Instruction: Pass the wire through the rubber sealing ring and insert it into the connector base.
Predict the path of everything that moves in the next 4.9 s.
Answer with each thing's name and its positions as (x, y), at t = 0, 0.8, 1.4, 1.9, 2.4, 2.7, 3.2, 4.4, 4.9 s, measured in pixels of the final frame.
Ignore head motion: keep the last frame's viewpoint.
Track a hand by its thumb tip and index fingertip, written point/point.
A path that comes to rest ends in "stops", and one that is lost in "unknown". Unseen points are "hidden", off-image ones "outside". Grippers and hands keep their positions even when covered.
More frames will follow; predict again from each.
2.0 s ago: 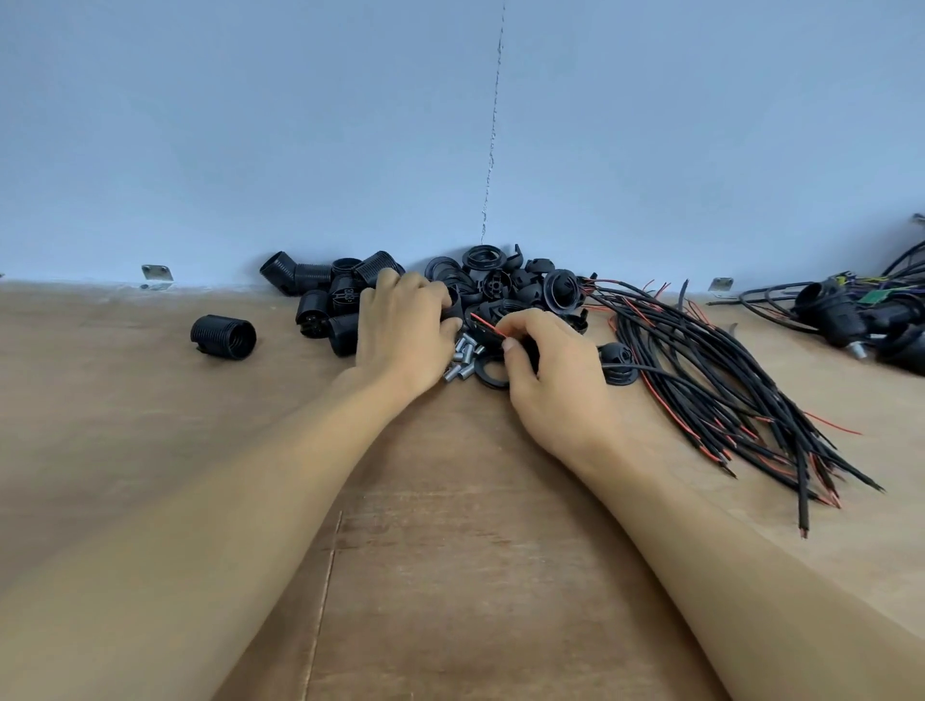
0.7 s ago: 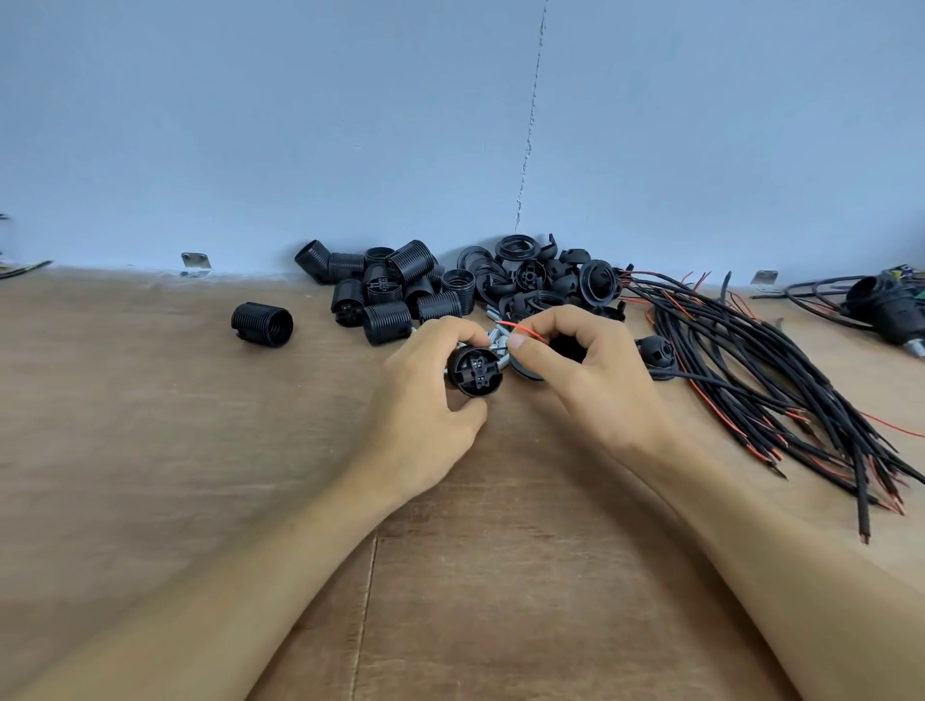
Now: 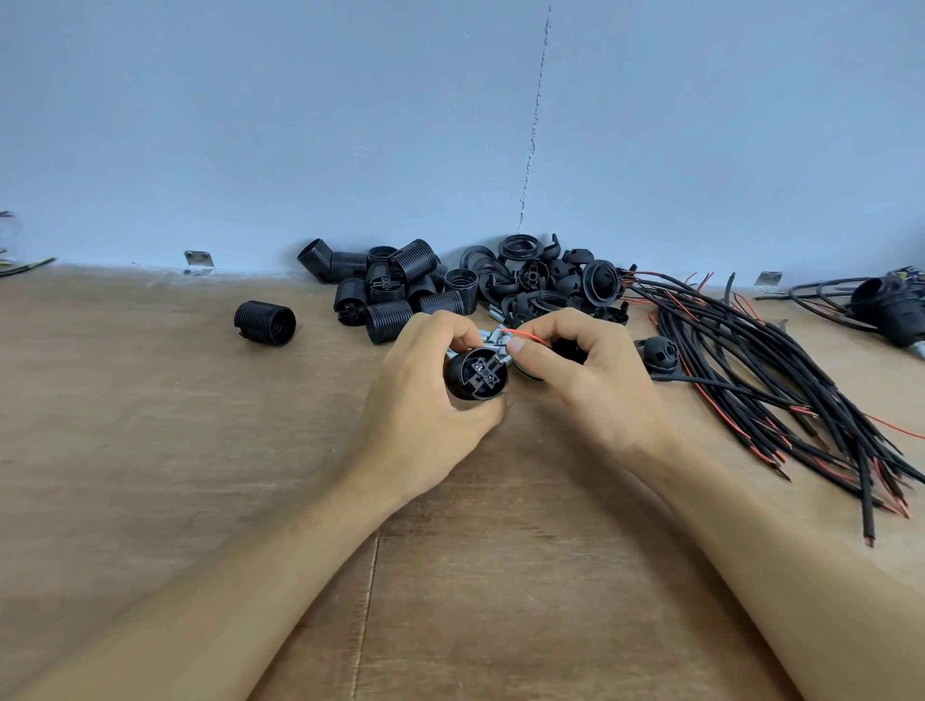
black threaded socket housing: (476, 374) (457, 364) (457, 368) (456, 377) (456, 379) (455, 376) (457, 377) (462, 377) (465, 380)
black socket cap with metal stem: (568, 351) (558, 358) (552, 362) (535, 380) (540, 383) stops
left hand: (502, 396)/(481, 347) (498, 371)/(459, 338) (488, 376)/(462, 341) (492, 386)/(467, 354) (489, 402)/(489, 347) (488, 399)/(486, 353) (490, 401)/(487, 354) (490, 399)/(484, 371) (494, 402)/(491, 373)
right hand: (513, 342)/(511, 348) (494, 362)/(499, 362) (491, 363)/(496, 364) (489, 373)/(487, 376) (495, 376)/(493, 379) (494, 373)/(493, 378) (498, 368)/(496, 377) (499, 374)/(496, 382) (501, 369)/(501, 384)

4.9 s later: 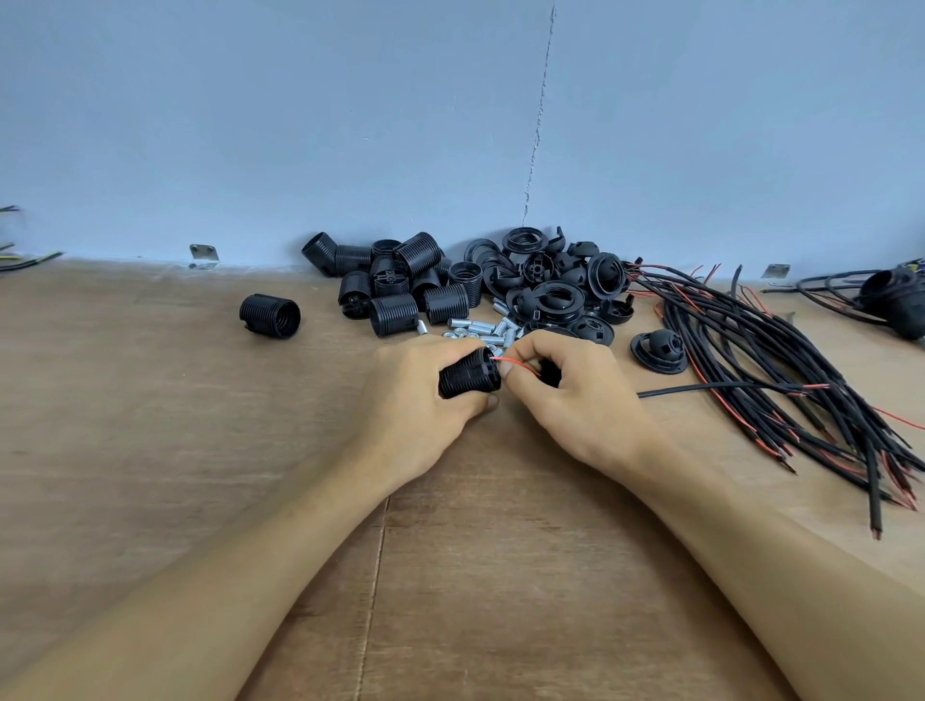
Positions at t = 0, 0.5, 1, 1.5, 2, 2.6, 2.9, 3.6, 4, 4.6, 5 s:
left hand: (499, 395)/(495, 366) (498, 393)/(493, 368) (500, 394)/(494, 374) (482, 389)/(466, 341) (491, 388)/(468, 340) (494, 391)/(463, 339) (497, 388)/(467, 337) (487, 390)/(475, 337) stops
right hand: (505, 362)/(505, 377) (504, 363)/(506, 377) (506, 368)/(509, 381) (494, 354)/(489, 358) (501, 340)/(497, 333) (510, 342)/(498, 338) (507, 340)/(502, 335) (511, 356)/(499, 348) (514, 355)/(497, 349) (507, 361)/(490, 357) (503, 354)/(497, 354)

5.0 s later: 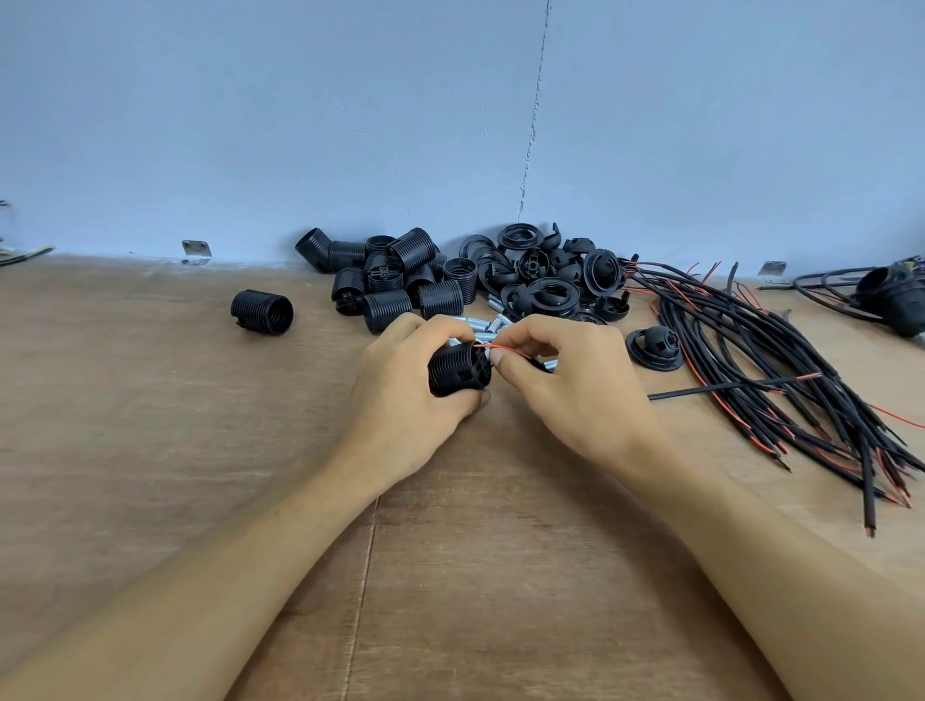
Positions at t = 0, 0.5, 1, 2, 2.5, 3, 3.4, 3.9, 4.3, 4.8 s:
right hand: (497, 350)/(491, 350) (502, 329)/(476, 330) (499, 344)/(490, 342) (501, 349)/(489, 346) (505, 352)/(492, 348) (503, 348)/(487, 343) (495, 350)/(484, 347) (492, 349)/(490, 350) (496, 350)/(499, 351) (498, 354)/(501, 356)

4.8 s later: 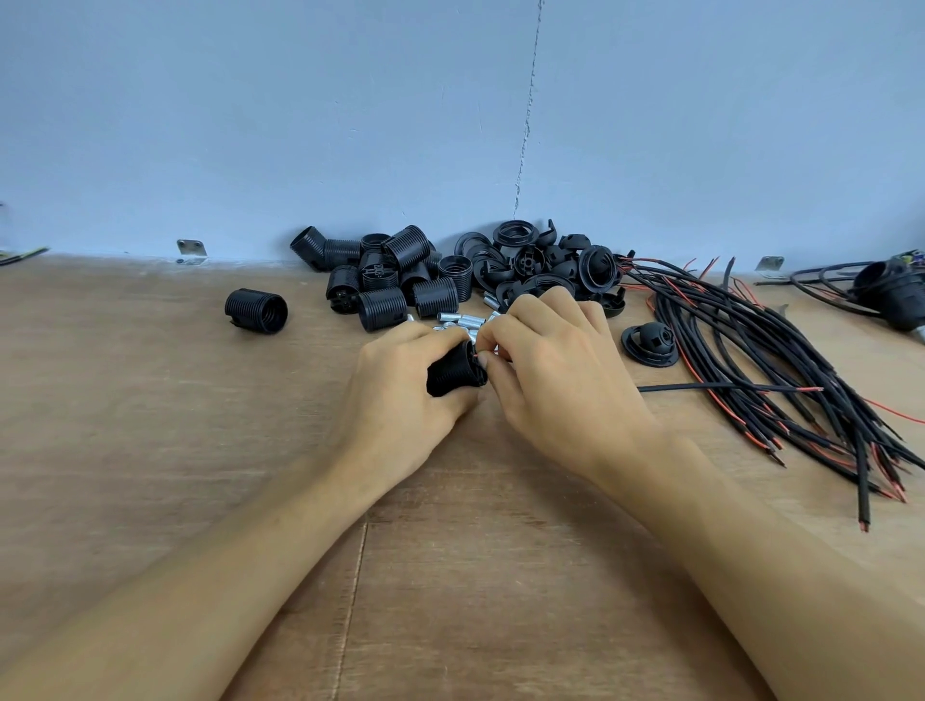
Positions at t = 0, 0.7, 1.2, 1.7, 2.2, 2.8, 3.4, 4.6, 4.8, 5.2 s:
black threaded socket housing: (457, 369) (457, 370) (459, 372) (461, 371) (462, 372) (465, 373) (463, 371) (464, 369) (448, 356) (441, 337)
black cable with red wire ends: (701, 384) (703, 387) (699, 385) (710, 388) (707, 386) (702, 387) (708, 388) (711, 391) (732, 397) (761, 405)
black socket cap with metal stem: hidden (537, 369) (539, 371) (541, 374) hidden hidden (540, 377) (545, 360) (546, 357) (532, 349)
left hand: (478, 388)/(475, 337) (484, 385)/(481, 343) (485, 387)/(477, 358) (484, 387)/(481, 355) (484, 388)/(475, 364) (479, 391)/(474, 361) (483, 388)/(480, 355) (474, 384)/(475, 343) (468, 374)/(456, 316) (469, 347)/(438, 313)
right hand: (491, 351)/(494, 353) (494, 355)/(489, 357) (494, 363)/(495, 362) (501, 358)/(499, 362) (496, 363)/(494, 366) (496, 365)/(497, 370) (500, 363)/(498, 367) (506, 336)/(497, 335) (503, 367)/(517, 337) (516, 373)/(528, 313)

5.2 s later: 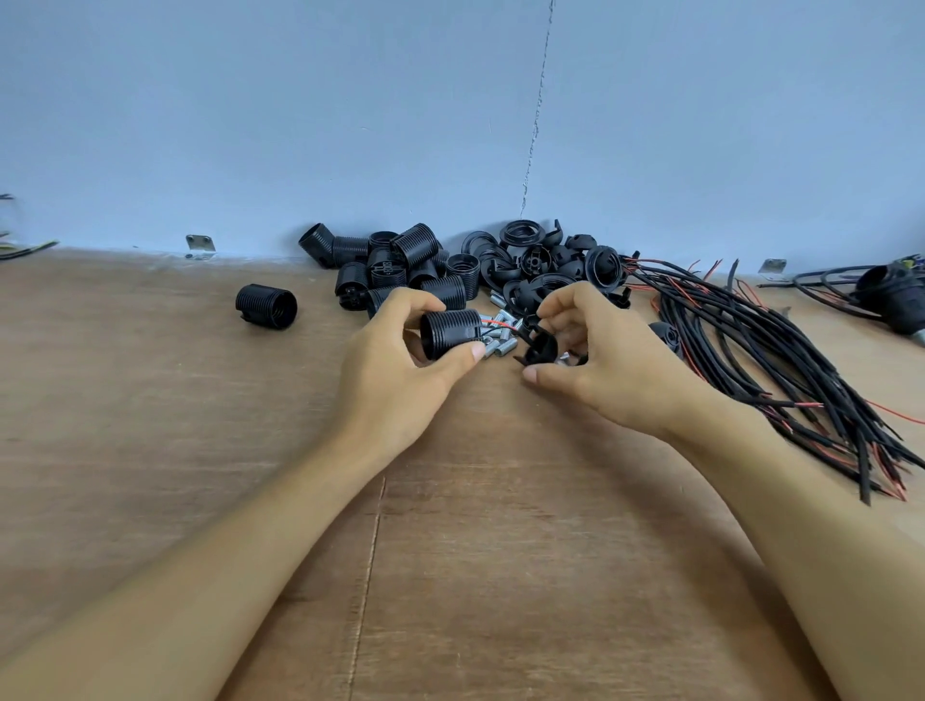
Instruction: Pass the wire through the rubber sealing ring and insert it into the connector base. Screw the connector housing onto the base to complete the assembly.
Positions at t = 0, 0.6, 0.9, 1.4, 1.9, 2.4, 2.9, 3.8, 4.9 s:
black threaded socket housing: (451, 334) (462, 329) (478, 340) (480, 341) (480, 351) (478, 357) (470, 341) (492, 337) (471, 335)
black cable with red wire ends: (766, 403) (770, 397) (776, 398) (773, 394) (762, 395) (764, 399) (770, 401) (740, 407) (596, 413)
black socket cap with metal stem: (541, 347) (527, 340) (520, 343) (514, 350) (512, 357) (509, 364) (502, 336) (531, 353) (492, 362)
left hand: (479, 344)/(449, 310) (456, 324)/(453, 293) (473, 333)/(480, 309) (479, 330)/(475, 323) (487, 330)/(492, 323) (490, 339)/(493, 332) (460, 283)/(467, 348) (515, 346)/(497, 336) (496, 325)/(493, 300)
right hand: (525, 370)/(537, 312) (522, 350)/(508, 317) (516, 356)/(516, 319) (520, 348)/(514, 320) (516, 351)/(512, 338) (511, 356)/(508, 343) (515, 330)/(501, 312) (497, 366)/(504, 325) (561, 284)/(550, 279)

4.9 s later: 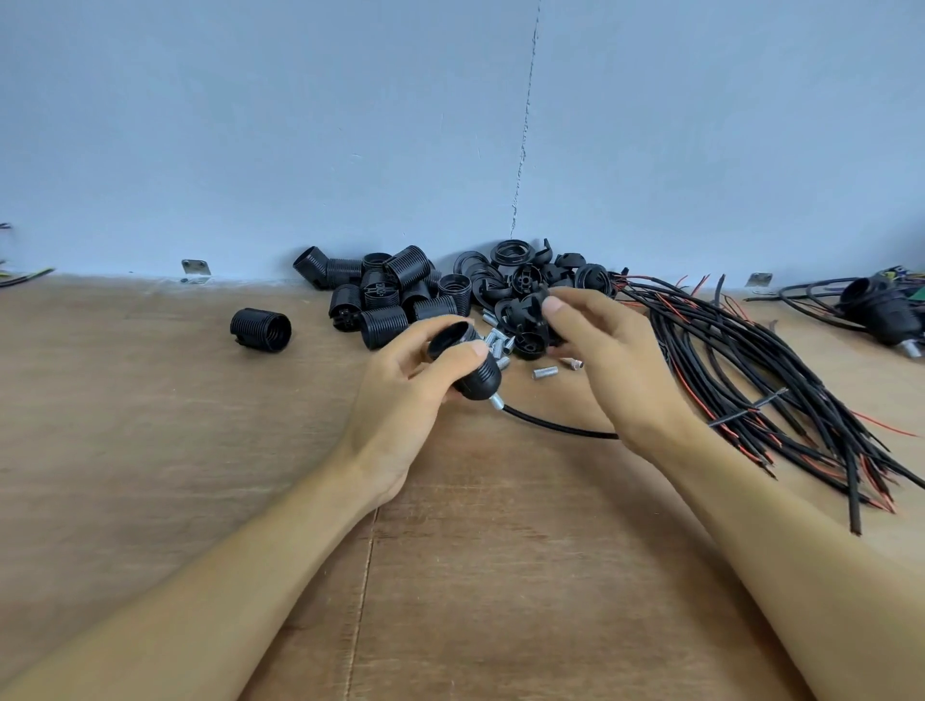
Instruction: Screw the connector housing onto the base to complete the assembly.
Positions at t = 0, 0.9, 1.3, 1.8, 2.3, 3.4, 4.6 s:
black threaded socket housing: (461, 357) (479, 361) (478, 365) (494, 371) (479, 371) (483, 377) (489, 375)
black cable with red wire ends: (585, 432) (542, 446) (542, 452) (547, 453) (531, 455) (540, 456) (542, 462)
black socket cap with metal stem: (483, 383) (454, 380) (453, 381) (469, 391) (452, 389) (456, 394) (465, 399)
black flanged ring: (546, 317) (496, 335) (496, 338) (528, 352) (510, 354) stops
left hand: (485, 347)/(483, 321) (517, 368)/(505, 354) (522, 371)/(510, 354) (527, 384)/(508, 370) (517, 379)/(505, 354) (520, 391)/(503, 364) (522, 384)/(494, 354)
right hand: (549, 305)/(539, 300) (511, 346)/(493, 309) (500, 338)/(491, 320) (551, 284)/(545, 407) (505, 325)/(506, 352) (513, 359)/(492, 347) (498, 317)/(549, 387)

